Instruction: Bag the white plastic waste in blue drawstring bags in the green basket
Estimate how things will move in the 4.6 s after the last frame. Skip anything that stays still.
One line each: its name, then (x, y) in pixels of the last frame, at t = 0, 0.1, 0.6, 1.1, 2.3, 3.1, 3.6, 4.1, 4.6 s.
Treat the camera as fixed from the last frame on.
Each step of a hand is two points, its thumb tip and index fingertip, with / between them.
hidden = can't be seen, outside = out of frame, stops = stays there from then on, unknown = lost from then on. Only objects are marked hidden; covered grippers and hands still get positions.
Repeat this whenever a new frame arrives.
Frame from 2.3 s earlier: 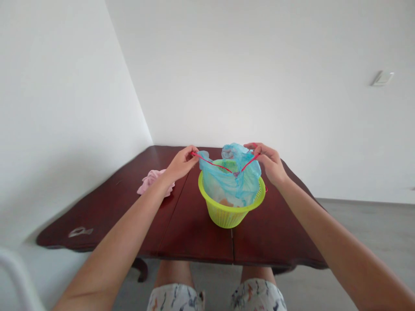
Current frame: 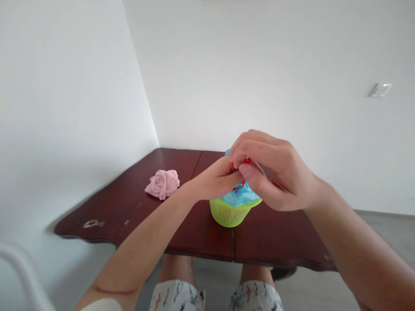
blue drawstring bag: (240, 194) (239, 192) (236, 190) (226, 188) (226, 192) (232, 205) (232, 208) (238, 198) (235, 194)
left hand: (266, 173)/(249, 177) (255, 158)/(238, 178) (233, 146)/(240, 170) (226, 137)/(233, 149) (219, 158)/(237, 157) (230, 179)/(240, 174) (224, 170)/(229, 178) (199, 151)/(205, 167) (191, 148)/(201, 123)
right hand: (242, 172)/(244, 181) (244, 165)/(234, 153) (237, 155)/(247, 166) (232, 172)/(236, 181) (231, 174)/(224, 184) (232, 178)/(226, 180) (234, 187)/(232, 193) (258, 167)/(253, 190) (247, 169)/(240, 188)

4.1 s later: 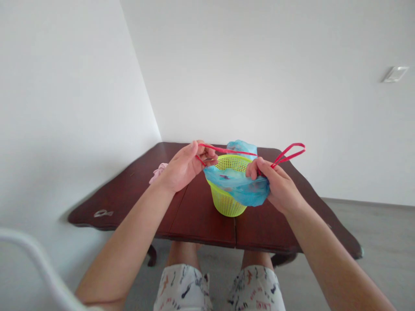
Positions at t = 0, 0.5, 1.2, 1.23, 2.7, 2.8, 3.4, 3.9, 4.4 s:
blue drawstring bag: (237, 186) (234, 182) (229, 198) (229, 197) (230, 182) (228, 185) (231, 192) (238, 181) (233, 186)
left hand: (198, 140)/(204, 157) (189, 135)/(199, 112) (241, 158)/(243, 166) (240, 156)/(242, 166) (232, 149)/(237, 164) (228, 148)/(233, 156) (230, 155)/(249, 152) (211, 158)/(226, 168) (226, 201)/(223, 189)
right hand: (257, 155)/(253, 179) (247, 157)/(240, 177) (229, 169)/(227, 173) (227, 171)/(225, 170) (236, 162)/(231, 155) (235, 160)/(225, 161) (235, 153)/(238, 171) (255, 144)/(258, 155) (237, 171)/(240, 157)

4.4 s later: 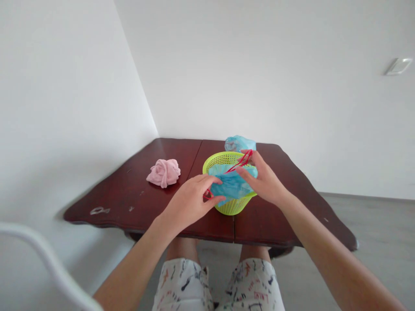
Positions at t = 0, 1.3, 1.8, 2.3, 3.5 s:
blue drawstring bag: (232, 182) hidden (233, 117) (216, 152) (218, 151)
left hand: (225, 198)/(222, 186) (199, 193)/(197, 172) (203, 189)/(208, 179) (206, 191)/(209, 179) (174, 173)/(167, 167)

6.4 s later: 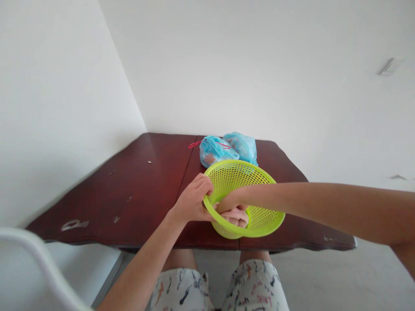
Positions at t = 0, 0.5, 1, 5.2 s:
blue drawstring bag: (243, 148) (243, 148) (243, 148) (301, 209)
pink cloth: hidden (225, 212) (245, 218) (156, 187)
green plastic basket: (241, 200) (240, 199) (240, 198) (239, 186)
left hand: (223, 207)/(207, 198) (224, 212)/(204, 197) (225, 210)/(205, 197) (265, 269)/(271, 265)

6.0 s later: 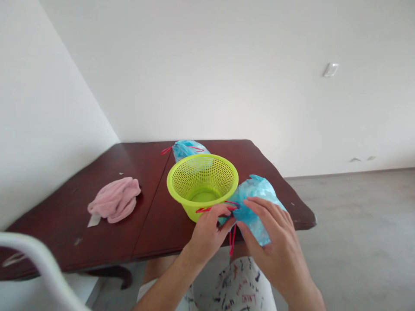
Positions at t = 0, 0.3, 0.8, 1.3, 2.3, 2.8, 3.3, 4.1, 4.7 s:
blue drawstring bag: (257, 203) (261, 206) (258, 209) (250, 217) (242, 224) (242, 225) (238, 224) (239, 220) (238, 242)
left hand: (233, 218)/(231, 216) (228, 223)/(231, 223) (235, 238)/(235, 219) (215, 235)/(218, 238) (207, 234)/(206, 236) (219, 260)/(212, 231) (200, 230)/(198, 223) (198, 234)/(199, 248) outside/(176, 296)
right hand: (249, 222)/(248, 210) (258, 217)/(254, 214) (264, 216)/(260, 215) (266, 213)/(264, 227) (233, 231)/(234, 238) (239, 226)/(243, 243) (251, 223)/(252, 237) (229, 229)/(224, 224) (287, 207)/(279, 216)

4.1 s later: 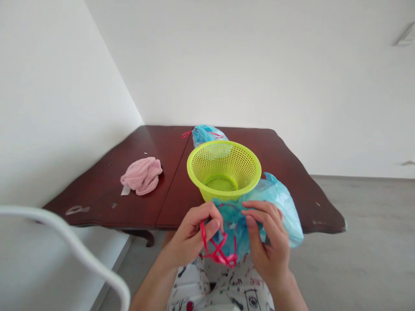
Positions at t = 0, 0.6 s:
blue drawstring bag: (263, 213) (264, 236)
left hand: (218, 219)/(217, 232) (172, 285)/(196, 271)
right hand: (249, 218)/(244, 213) (328, 208)/(315, 216)

